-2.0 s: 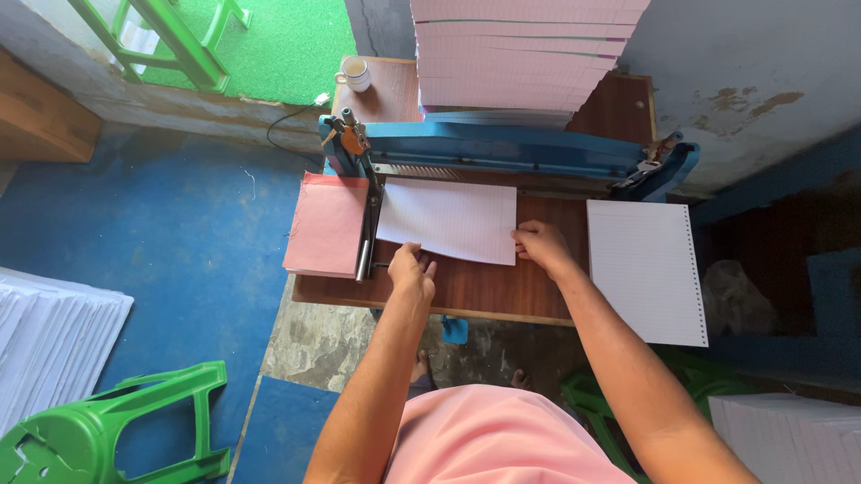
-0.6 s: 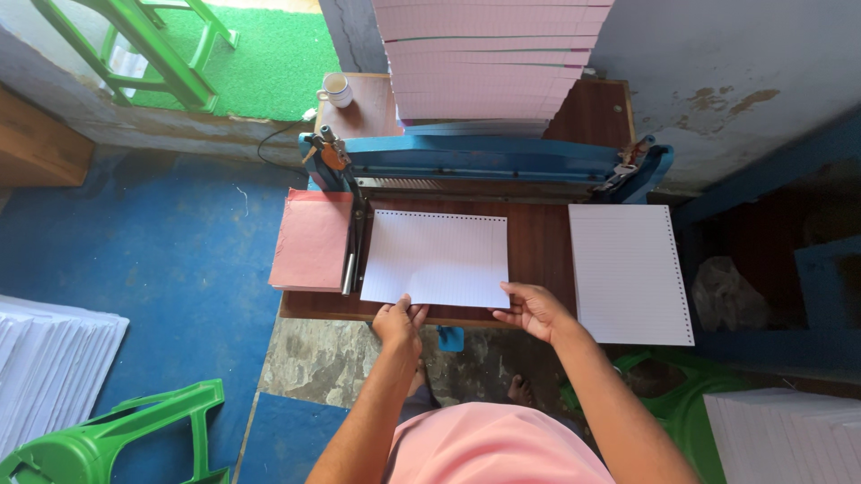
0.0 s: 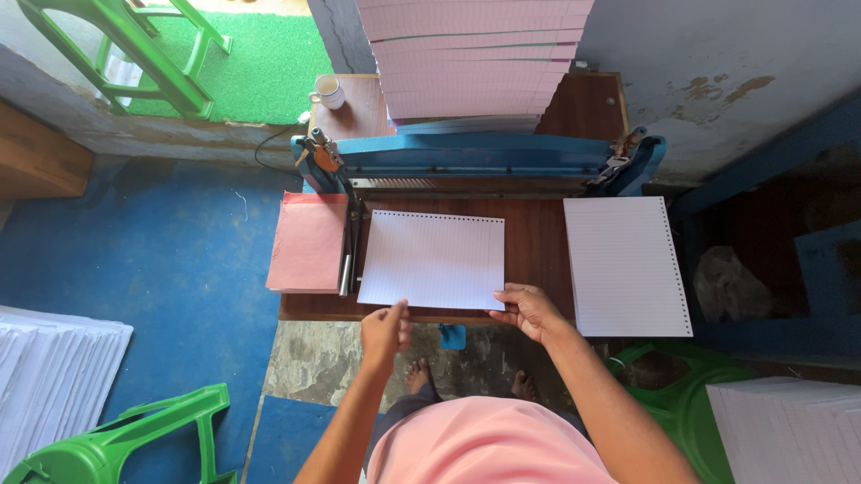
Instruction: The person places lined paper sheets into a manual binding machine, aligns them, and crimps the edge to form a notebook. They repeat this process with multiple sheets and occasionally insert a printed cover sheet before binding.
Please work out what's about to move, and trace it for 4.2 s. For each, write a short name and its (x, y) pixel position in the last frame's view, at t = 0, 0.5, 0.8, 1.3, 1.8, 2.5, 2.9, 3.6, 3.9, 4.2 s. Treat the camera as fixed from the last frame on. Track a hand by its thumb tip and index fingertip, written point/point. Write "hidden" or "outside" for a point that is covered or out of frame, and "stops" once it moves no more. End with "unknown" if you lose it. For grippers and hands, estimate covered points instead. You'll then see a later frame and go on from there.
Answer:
bunch of lined paper sheets: (433, 259) (433, 257) (434, 248) (472, 204) (524, 245) (634, 265) stops
left hand: (407, 302)/(407, 315) (436, 304)/(446, 281) (434, 279)/(441, 264) (430, 218)/(434, 201) (486, 233)/(489, 224) (592, 255)/(581, 250) (600, 259)/(595, 258) (600, 261)/(584, 247) (601, 260)/(580, 247) (596, 258)/(590, 257)
right hand: (498, 293)/(492, 290) (502, 286)/(497, 284) (512, 259)/(501, 263) (503, 244)/(498, 215) (580, 251)/(573, 245) (676, 257)/(677, 254) (676, 253)/(677, 248) (674, 256)/(679, 251) (679, 242)/(673, 259) (676, 239)/(669, 259)

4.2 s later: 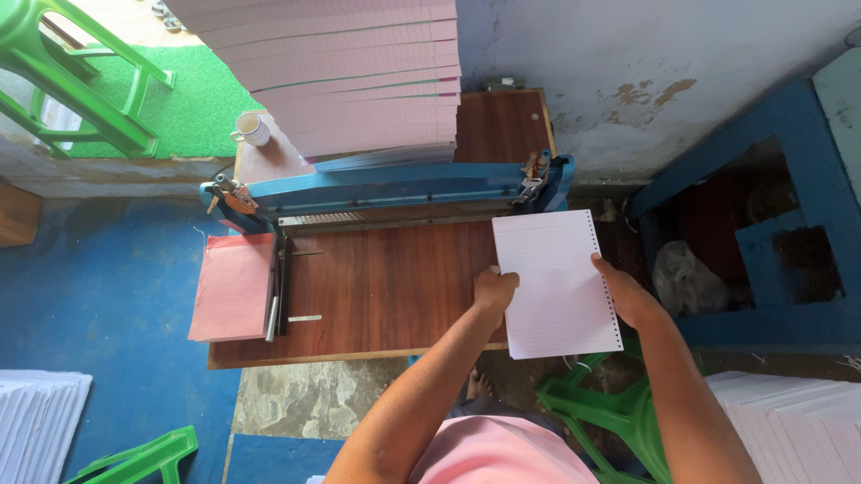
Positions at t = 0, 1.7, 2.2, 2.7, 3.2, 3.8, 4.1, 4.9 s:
bunch of lined paper sheets: (556, 284) (523, 289) stops
left hand: (515, 281)/(513, 280) outside outside outside unknown
right hand: (593, 256)/(595, 273) outside outside unknown

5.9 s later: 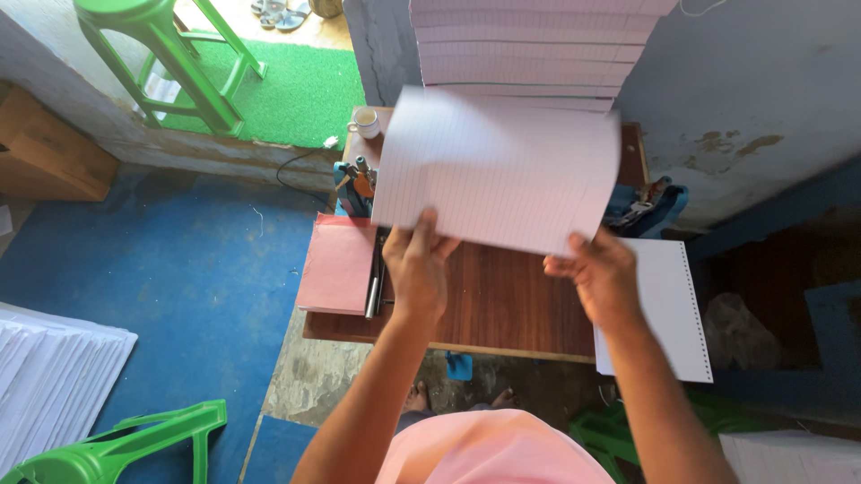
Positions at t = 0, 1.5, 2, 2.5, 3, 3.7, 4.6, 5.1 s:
bunch of lined paper sheets: (498, 172) (468, 261) (453, 254) stops
left hand: (428, 212)/(430, 200) (430, 287)/(435, 287) (419, 273)/(422, 274) (425, 282)/(421, 285) (426, 283)/(422, 285) (423, 290)/(422, 288) stops
right hand: (576, 236)/(563, 222) (524, 294)/(517, 296) (508, 279)/(502, 282) (506, 278)/(501, 281) (498, 272)/(513, 271) (495, 275)/(510, 272) (500, 277)/(511, 272) (512, 276)/(512, 273)

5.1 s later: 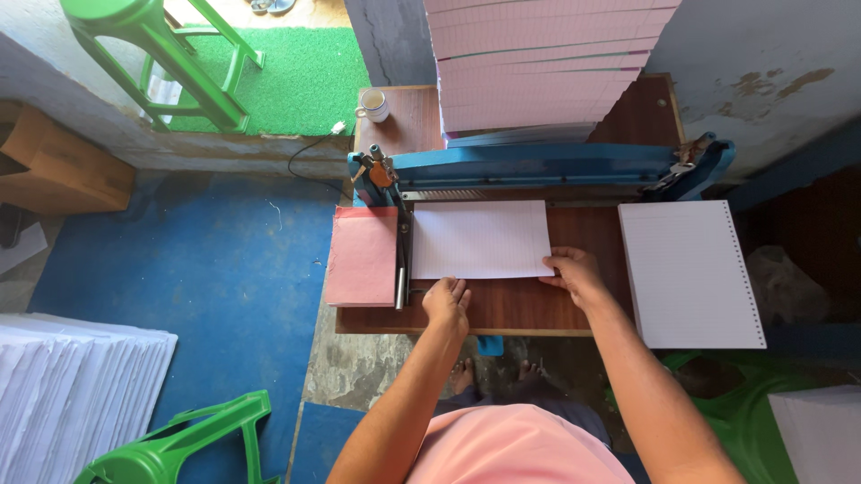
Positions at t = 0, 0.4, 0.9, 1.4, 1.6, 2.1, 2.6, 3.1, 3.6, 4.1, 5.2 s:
bunch of lined paper sheets: (482, 239) (487, 243) (493, 240) (554, 203) (550, 192) (584, 227) (684, 271) (703, 270) stops
left hand: (448, 275)/(450, 272) (495, 301)/(494, 276) (495, 275)/(502, 262) (513, 218)/(523, 208) (509, 196)/(510, 186) (542, 225)/(543, 223) (645, 252)/(636, 245) (652, 260)/(637, 245) (651, 262)/(635, 249) (656, 265)/(654, 271) (461, 32)/(465, 18)
right hand: (544, 255)/(543, 252) (550, 267)/(551, 263) (566, 264)/(561, 263) (577, 238)/(572, 217) (588, 230)/(581, 219) (643, 250)/(638, 241) (743, 280)/(737, 272) (759, 285)/(758, 276) (760, 281)/(759, 277) (751, 263)/(739, 279) outside

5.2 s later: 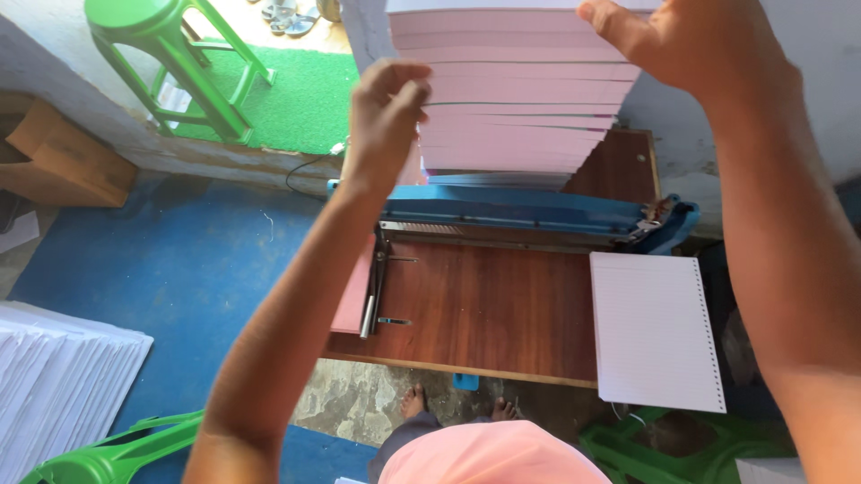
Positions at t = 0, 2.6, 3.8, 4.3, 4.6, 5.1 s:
bunch of lined paper sheets: (518, 4) outside (481, 248) (479, 302) (480, 290) (468, 275)
left hand: (422, 90)/(427, 76) outside (398, 300)/(406, 292) (421, 333)/(427, 332) (423, 318)/(428, 316) (416, 296)/(422, 296)

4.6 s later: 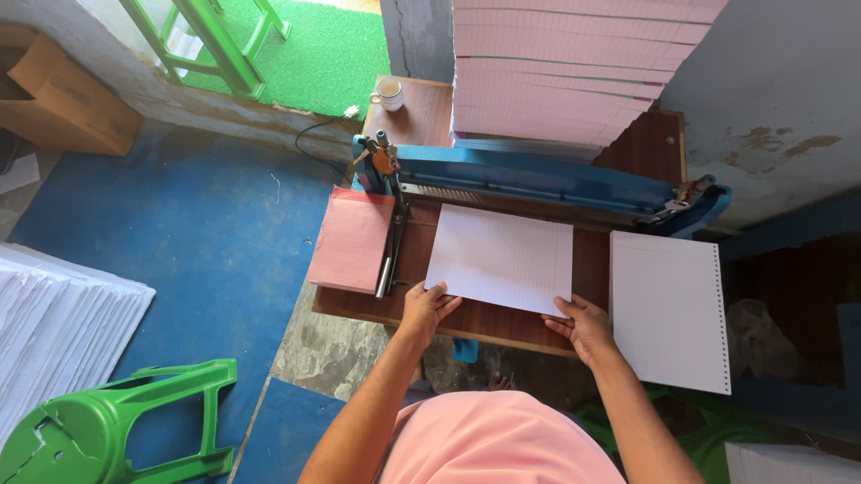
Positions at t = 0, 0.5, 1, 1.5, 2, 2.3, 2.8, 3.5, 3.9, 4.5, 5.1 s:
bunch of lined paper sheets: (502, 258) (490, 243) (472, 240) (470, 241) (471, 242) (470, 241) (469, 241) (469, 240) (470, 241) (472, 241) (480, 242)
left hand: (442, 282)/(447, 281) (436, 260)/(441, 261) (415, 258)/(419, 263) (425, 263)/(429, 269) (429, 260)/(428, 268) (434, 263)/(430, 263) (435, 261)/(428, 265) (435, 260)/(426, 267) (435, 261)/(427, 267) (438, 283)/(436, 276) (467, 281)/(483, 261)
right hand: (558, 299)/(553, 294) (547, 274)/(543, 275) (527, 271)/(524, 271) (526, 268)/(522, 271) (517, 264)/(528, 265) (516, 263)/(528, 263) (499, 284)/(520, 263) (514, 289)/(531, 264) (514, 290)/(534, 262) (531, 271)/(532, 263) (540, 283)/(538, 275)

